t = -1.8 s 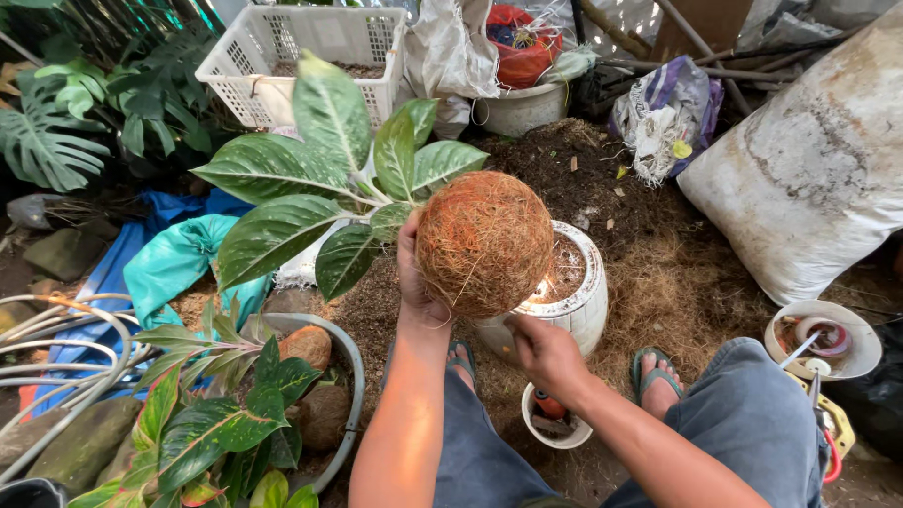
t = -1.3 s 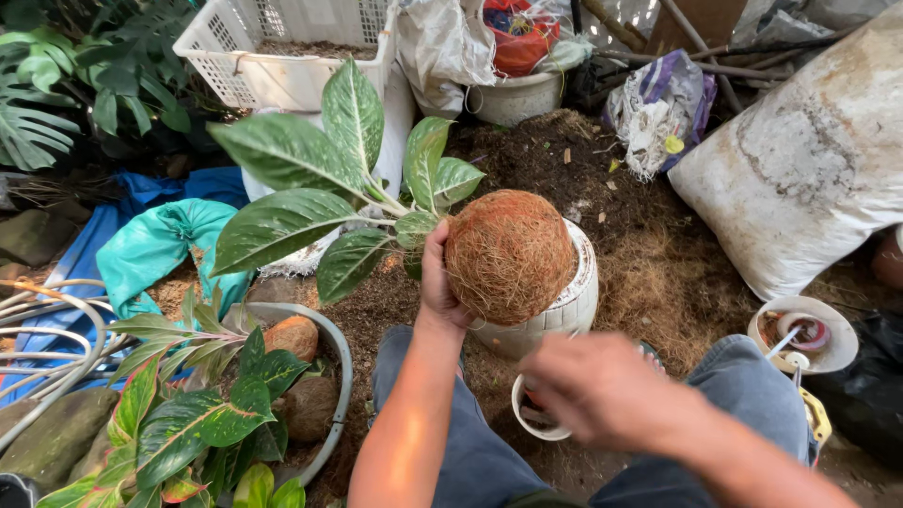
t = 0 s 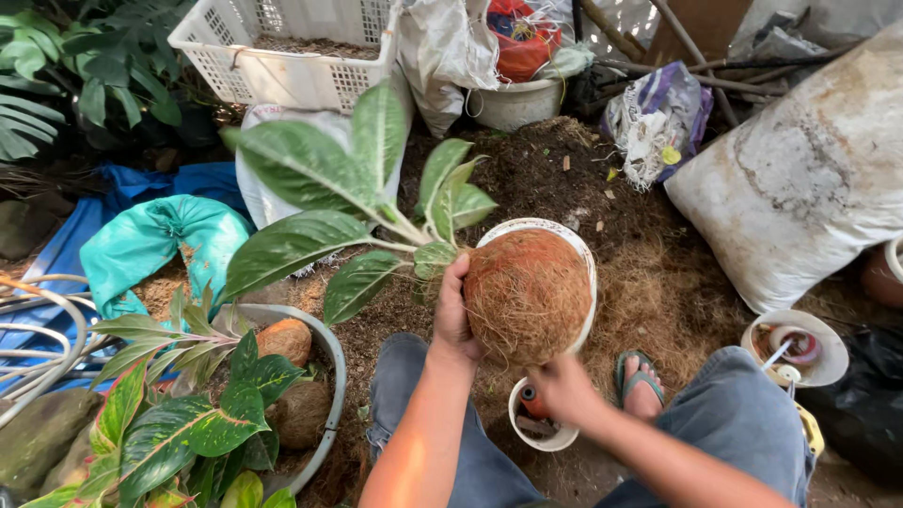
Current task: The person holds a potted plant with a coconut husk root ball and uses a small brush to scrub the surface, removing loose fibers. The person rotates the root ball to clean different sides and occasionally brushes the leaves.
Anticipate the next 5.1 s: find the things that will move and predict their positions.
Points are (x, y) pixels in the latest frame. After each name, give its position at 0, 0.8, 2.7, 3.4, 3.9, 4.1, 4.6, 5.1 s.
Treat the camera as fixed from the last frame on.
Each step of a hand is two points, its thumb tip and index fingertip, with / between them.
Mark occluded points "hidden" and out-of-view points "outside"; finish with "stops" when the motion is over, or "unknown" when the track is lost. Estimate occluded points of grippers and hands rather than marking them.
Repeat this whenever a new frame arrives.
leafy plant with coconut husk root ball: (521, 294) (509, 291) (514, 304) (502, 309) (529, 346) (542, 342) (537, 347) (497, 309)
left hand: (464, 258)/(499, 253) (450, 259)/(486, 251) (458, 263)/(486, 259) (452, 266)/(476, 264) (480, 282)/(516, 282) (484, 287)/(522, 297) (493, 298)/(527, 296) (451, 270)/(482, 268)
right hand: (521, 366)/(510, 349) (511, 385)/(509, 373) (509, 400)/(495, 390) (512, 418)/(502, 409) (542, 265)/(533, 269) (561, 262)/(551, 267) (554, 291)/(544, 290) (564, 389)/(548, 376)

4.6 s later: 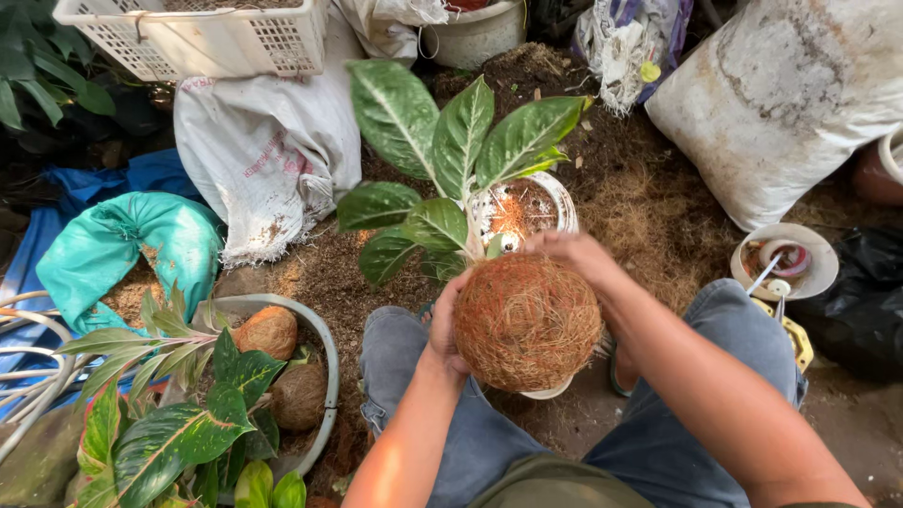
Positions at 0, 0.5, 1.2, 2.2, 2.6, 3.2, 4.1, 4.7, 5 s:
leafy plant with coconut husk root ball: (522, 317) (477, 281) (484, 281) (503, 308) (497, 291) (523, 317) (502, 301) (500, 296) (522, 319)
left hand: (470, 271)/(507, 265) (423, 245)/(457, 239) (431, 246)/(464, 237) (457, 260)/(489, 261) (440, 249)/(473, 245) (475, 266)/(503, 268) (439, 261)/(476, 256) (447, 259)/(479, 249) (466, 275)/(509, 274)
right hand: (537, 253)/(527, 253) (550, 362)/(533, 350) (527, 392)/(526, 391) (540, 283)/(523, 271) (509, 357)/(501, 341) (516, 231)/(507, 228) (513, 335)/(508, 300) (529, 219)/(524, 219) (528, 232)/(520, 235)

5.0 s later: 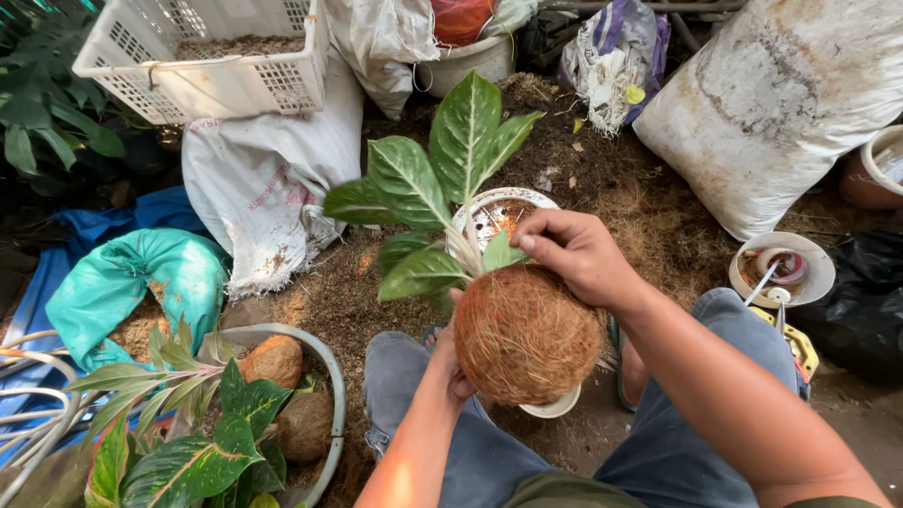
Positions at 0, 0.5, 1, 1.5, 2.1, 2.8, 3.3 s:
leafy plant with coconut husk root ball: (522, 330) (542, 355) (471, 292) (506, 327) (508, 335) (507, 340) (480, 306)
left hand: (467, 287)/(508, 287) (474, 314)/(523, 313) (410, 267)/(452, 256) (441, 290)/(482, 282) (449, 293)/(488, 294) (451, 295)/(488, 297) (425, 273)/(465, 265)
right hand: (525, 245)/(518, 248) (540, 280)/(537, 279) (537, 391)/(532, 386) (512, 292)/(504, 280) (517, 261)/(513, 260) (565, 308)/(546, 289) (536, 440)/(526, 429)

